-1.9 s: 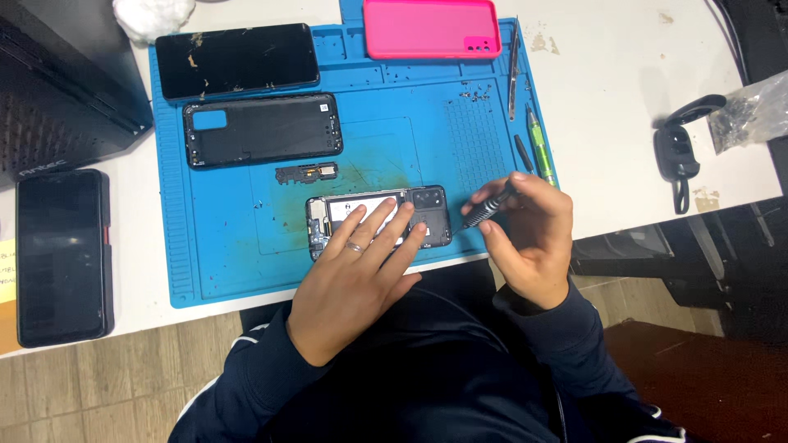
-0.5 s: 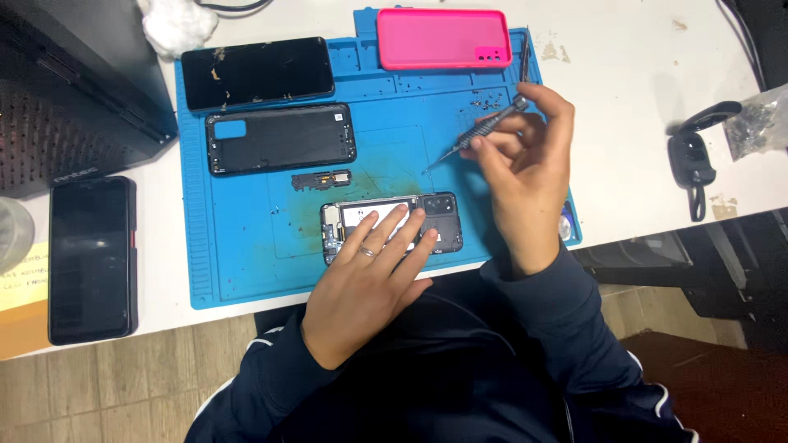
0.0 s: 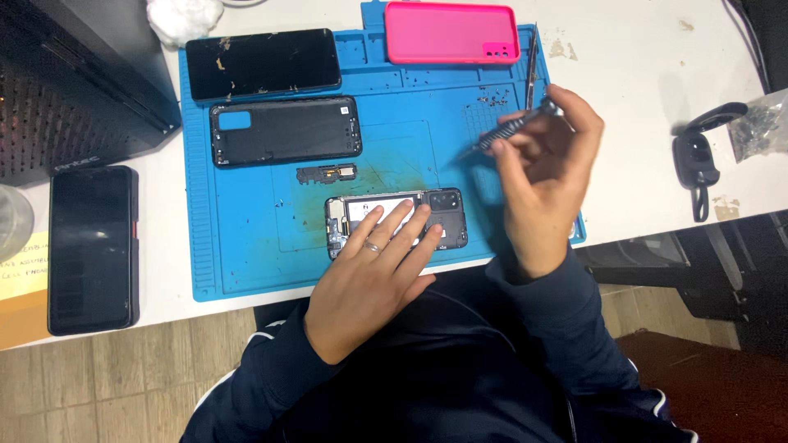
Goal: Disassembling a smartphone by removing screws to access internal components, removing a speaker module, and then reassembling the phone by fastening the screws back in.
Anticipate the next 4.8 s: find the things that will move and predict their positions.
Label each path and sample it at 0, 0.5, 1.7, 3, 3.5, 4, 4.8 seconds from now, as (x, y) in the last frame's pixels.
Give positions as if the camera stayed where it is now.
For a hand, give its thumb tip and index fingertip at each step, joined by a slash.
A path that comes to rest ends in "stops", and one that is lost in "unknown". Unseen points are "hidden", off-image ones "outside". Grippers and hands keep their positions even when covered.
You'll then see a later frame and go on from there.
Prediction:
dark gray precision screwdriver: (502, 132) (477, 218) (479, 228) (473, 231) (471, 230) (474, 232) (472, 251)
right hand: (497, 138)/(551, 94) (476, 225)/(508, 186) (472, 236)/(510, 207) (488, 235)/(505, 210) (462, 253)/(498, 210) (472, 239)/(503, 214) (479, 252)/(492, 246)

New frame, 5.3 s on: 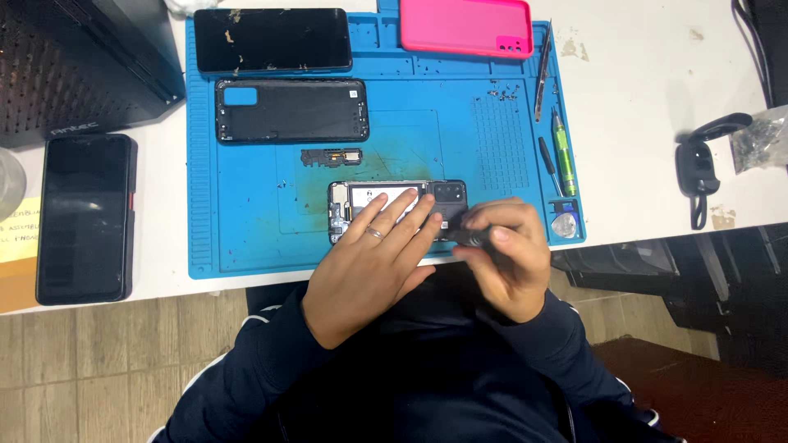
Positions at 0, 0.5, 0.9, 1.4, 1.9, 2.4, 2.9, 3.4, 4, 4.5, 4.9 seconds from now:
dark gray precision screwdriver: (474, 240) (470, 247) (465, 257) (485, 230) (473, 188) (468, 182) (473, 187) (470, 186) (481, 189) (479, 184) (497, 182)
left hand: (434, 269)/(438, 217) (430, 271)/(438, 216) (430, 268)/(438, 215) (432, 268)/(437, 211) (434, 267)/(434, 213) (440, 271)/(434, 216) (440, 250)/(439, 225) (445, 238)/(445, 233) (445, 237)/(445, 238) stops
right hand: (459, 243)/(498, 231) (483, 255)/(481, 254) (476, 273)/(473, 271) (484, 234)/(522, 214) (467, 199)/(496, 139) (463, 191)/(487, 130) (467, 200)/(492, 141) (459, 199)/(483, 140) (471, 199)/(502, 143) (469, 193)/(497, 137) (489, 191)/(538, 138)

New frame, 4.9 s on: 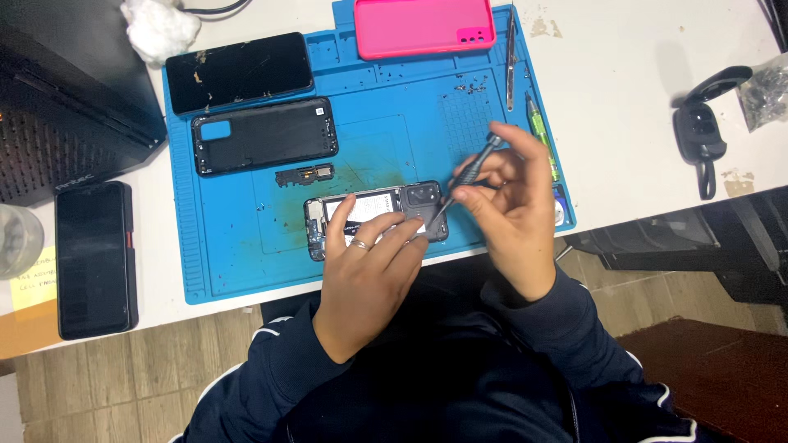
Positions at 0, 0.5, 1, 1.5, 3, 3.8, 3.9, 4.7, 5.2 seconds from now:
dark gray precision screwdriver: (462, 181) (475, 180) (492, 175) (474, 184) (409, 218) (404, 218) (403, 217) (405, 222) (417, 209)
left hand: (422, 242)/(422, 244) (427, 236)/(422, 243) (403, 168)/(406, 176) (384, 260)/(383, 194) (386, 250)/(382, 208) stops
right hand: (454, 190)/(496, 130) (467, 188)/(516, 130) (479, 185)/(535, 130) (466, 194)/(516, 138) (415, 221)/(418, 188) (418, 221)/(411, 186) (416, 227)/(410, 187) (418, 228)/(415, 196) (410, 223)/(427, 181)

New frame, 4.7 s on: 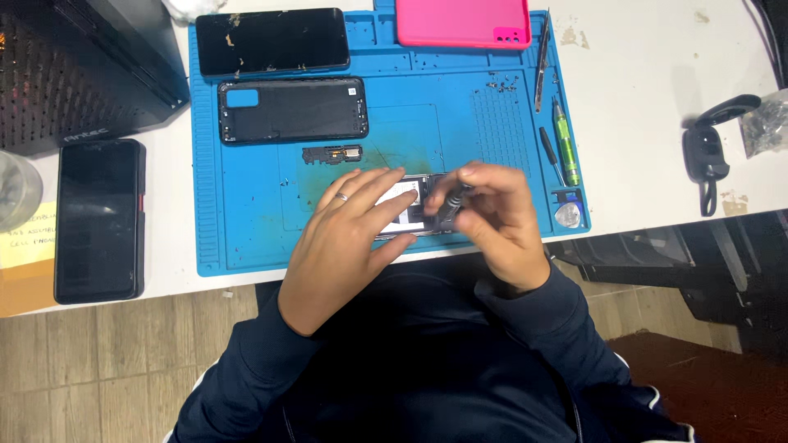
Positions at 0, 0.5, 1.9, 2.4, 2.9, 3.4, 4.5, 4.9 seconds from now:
right hand: (460, 215)/(464, 181) (449, 209)/(474, 168) (448, 215)/(466, 174) (465, 213)/(466, 187) (455, 236)/(468, 189) (445, 220)/(459, 195) (466, 219)/(470, 196) (462, 219)/(459, 201)

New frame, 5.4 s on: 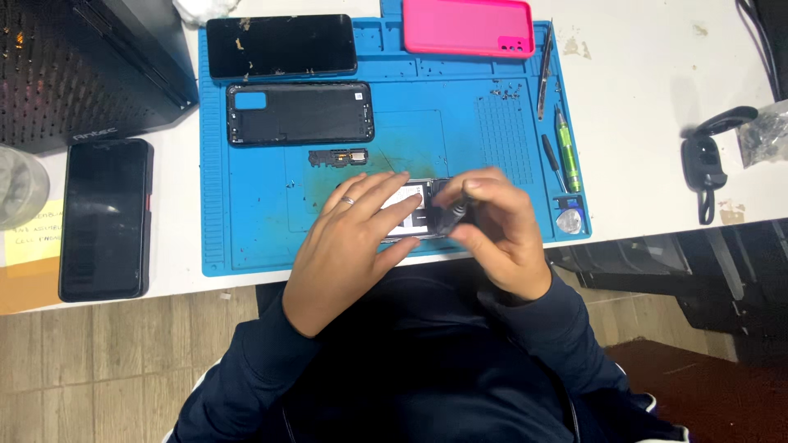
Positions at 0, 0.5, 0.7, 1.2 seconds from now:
dark gray precision screwdriver: (454, 214) (472, 198) (483, 194) (531, 179)
right hand: (454, 228)/(468, 189) (477, 209)/(495, 161) (482, 205)/(517, 157) (539, 182)/(598, 147)

